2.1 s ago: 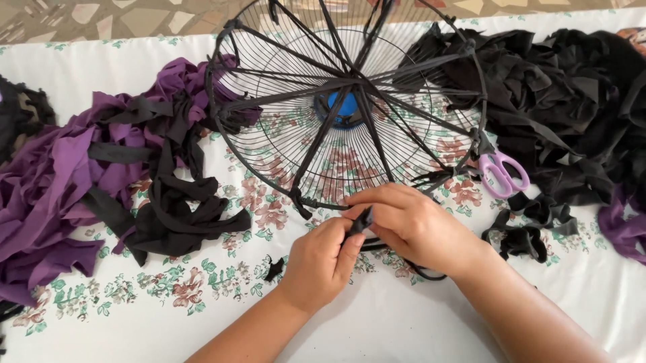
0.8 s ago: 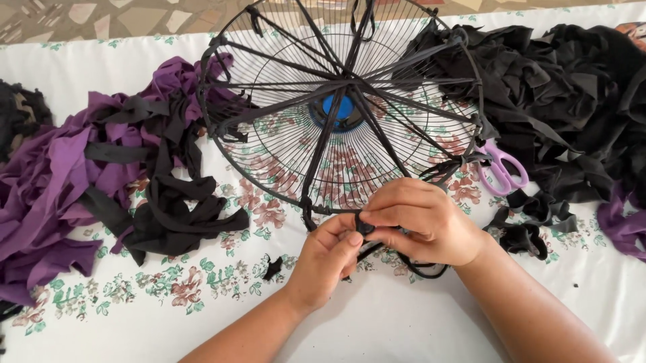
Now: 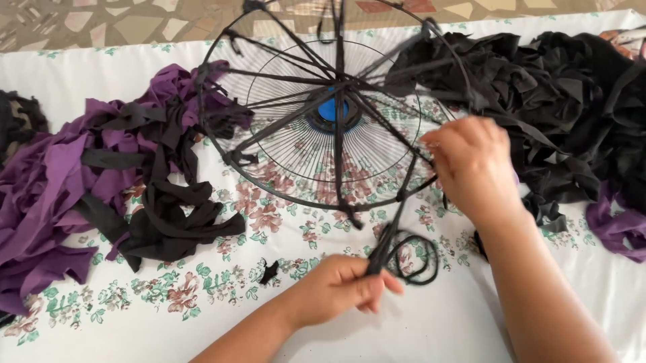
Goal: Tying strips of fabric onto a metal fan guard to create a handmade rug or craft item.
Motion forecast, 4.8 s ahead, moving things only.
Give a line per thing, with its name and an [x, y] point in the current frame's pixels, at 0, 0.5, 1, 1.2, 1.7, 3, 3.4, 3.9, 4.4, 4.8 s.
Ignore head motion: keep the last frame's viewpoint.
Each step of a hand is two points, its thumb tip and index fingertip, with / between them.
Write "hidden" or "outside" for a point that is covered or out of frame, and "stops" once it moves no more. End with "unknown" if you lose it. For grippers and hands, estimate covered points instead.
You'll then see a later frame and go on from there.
round wire fan guard: [336, 99] [337, 98] [337, 98] [345, 99] [337, 102] [329, 111] [331, 117] stops
lilac-handled scissors: [482, 157] [482, 157] [482, 157] [482, 157] [482, 157] [482, 157] [476, 159] [479, 176] [447, 290] [433, 296]
black fabric strip: [382, 254] [298, 245] [288, 217] [327, 199] [336, 170] [342, 187] [343, 191] [332, 190] [325, 190] [324, 199]
left hand: [381, 278]/[395, 281] [279, 257]/[279, 304] [274, 233]/[291, 269] [313, 206]/[327, 234] [310, 200]/[338, 222] [356, 248]/[375, 267] [366, 266]/[377, 260] [359, 245]/[374, 248] [341, 242]/[358, 245] [339, 253]/[365, 253]
right hand: [421, 158]/[426, 154] [371, 306]/[390, 312] [394, 220]/[360, 204] [472, 175]/[451, 164] [367, 236]/[358, 193] [405, 203]/[403, 178] [491, 187]/[498, 181] [495, 200]/[509, 185] [474, 322]/[463, 271] [465, 325]/[450, 272]

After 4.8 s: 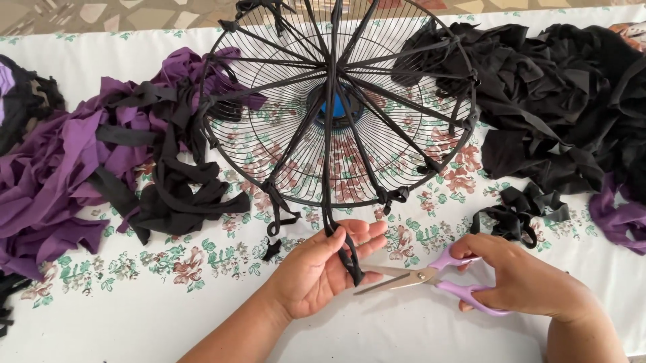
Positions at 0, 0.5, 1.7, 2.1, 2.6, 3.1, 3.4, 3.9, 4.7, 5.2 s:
round wire fan guard: [337, 97] [337, 97] [337, 97] [337, 97] [337, 97] [337, 97] [337, 97] [324, 92] [329, 88] [333, 92]
lilac-handled scissors: [430, 274] [399, 293] [427, 245] [434, 232] stops
black fabric strip: [327, 176] [331, 176] [344, 183] [355, 177] [346, 171] [347, 170] [330, 170] [319, 148] stops
left hand: [339, 229]/[364, 230] [348, 232]/[360, 248] [348, 276]/[355, 293] [361, 319]/[360, 337] [348, 231]/[350, 222] [349, 235]/[346, 234] [318, 212]/[322, 213] [318, 220]/[317, 224] stops
right hand: [461, 306]/[449, 255] [445, 311]/[426, 268] [467, 250]/[452, 219] [365, 221]/[351, 235] [333, 273]/[359, 278] [358, 222]/[355, 221] [365, 234]/[360, 231] outside [335, 136]/[334, 125] [346, 174]/[337, 174]

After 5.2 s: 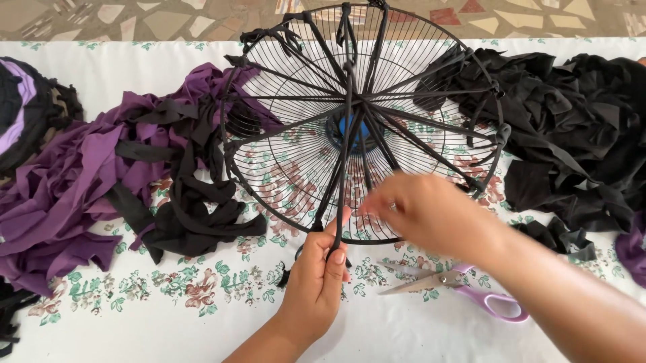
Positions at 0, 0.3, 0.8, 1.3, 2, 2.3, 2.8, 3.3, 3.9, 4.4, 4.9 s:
black fabric strip: [342, 182] [356, 198] [376, 211] [380, 203] [369, 195] [363, 193] [365, 194] stops
left hand: [339, 253]/[342, 255] [349, 259]/[350, 263] [395, 300]/[401, 292] [390, 312]/[381, 306] [362, 262]/[383, 227] [373, 254]/[382, 234] [371, 248]/[378, 227] [364, 257]/[380, 225] [370, 248]/[373, 221] [372, 244]/[379, 217] [365, 249]/[371, 234]
right hand: [371, 208]/[360, 206] [386, 342]/[369, 337] [414, 279]/[408, 282] [395, 256]/[381, 269] [379, 247]/[371, 267] [379, 245]/[373, 269] [379, 248]/[366, 263] [377, 265]/[373, 282] [374, 246]/[366, 262] [379, 247]/[365, 256] [372, 252]/[362, 262]

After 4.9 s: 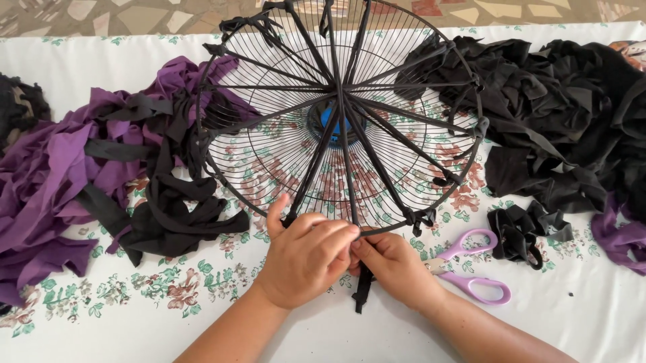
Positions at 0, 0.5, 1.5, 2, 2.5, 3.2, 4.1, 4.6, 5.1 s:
round wire fan guard: [338, 116] [337, 116] [342, 113] [343, 116] [344, 118] [342, 120] [358, 113] [362, 111] [369, 114]
black fabric strip: [350, 187] [348, 188] [344, 186] [339, 185] [338, 185] [338, 188] [343, 184] [348, 183] [352, 214]
left hand: [346, 240]/[350, 224] [341, 247]/[351, 214] [341, 234]/[344, 212] [339, 240]/[330, 215] [340, 237]/[330, 213] [338, 236]/[325, 224] [342, 240]/[323, 192] [341, 233]/[340, 228] [343, 230]/[350, 213]
right hand: [356, 244]/[346, 254] [350, 254]/[349, 264] [384, 265]/[371, 253] [350, 232]/[349, 229] [351, 233]/[343, 228] [344, 233]/[347, 225] [368, 221]/[377, 237] [361, 194]/[367, 192] [314, 190]/[331, 188]

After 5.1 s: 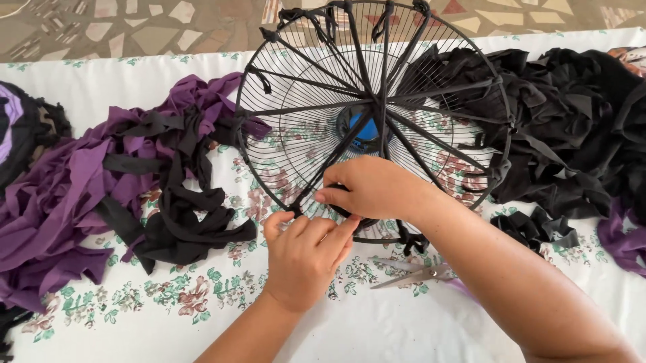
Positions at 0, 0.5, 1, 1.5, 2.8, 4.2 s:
round wire fan guard: [371, 122] [367, 120] [365, 118] [362, 117] [358, 116] [346, 123]
black fabric strip: [356, 220] [363, 189] [365, 190] [367, 191] [366, 188] [403, 152]
left hand: [347, 235]/[354, 219] [354, 246]/[348, 236] [361, 243]/[350, 237] [366, 246]/[357, 236] [361, 236]/[360, 230] [363, 224]/[356, 207]
right hand: [319, 197]/[335, 195] [373, 255]/[375, 240] [369, 240]/[373, 237] [380, 239]/[379, 234] [381, 234]/[385, 229] [444, 251]/[440, 232]

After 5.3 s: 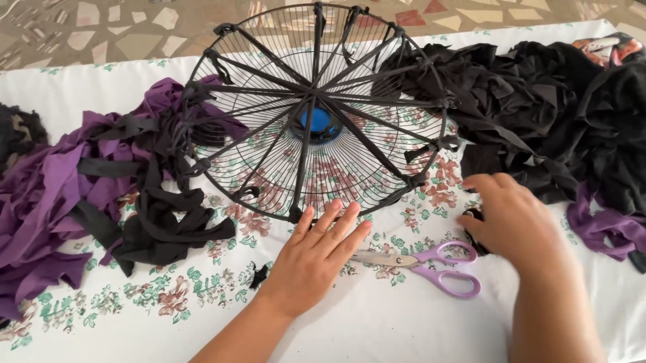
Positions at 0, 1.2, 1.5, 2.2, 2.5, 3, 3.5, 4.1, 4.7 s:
black fabric strip: [476, 230] [346, 241] [344, 273] [368, 231] [380, 227] [363, 214] [385, 226] [366, 239] [396, 213]
left hand: [339, 247]/[367, 222] [295, 227]/[275, 220] [385, 297]/[392, 266] [349, 253]/[345, 255] [331, 253]/[324, 261] [289, 217]/[304, 225] [310, 232]/[312, 251] [355, 252]/[369, 252] [310, 231]/[310, 246]
right hand: [461, 218]/[470, 181] [433, 201]/[433, 193] [404, 255]/[389, 261] [401, 212]/[414, 200] [512, 169]/[484, 193] [424, 185]/[433, 175] [503, 162]/[501, 187] [373, 250]/[371, 214] [514, 145]/[517, 170]

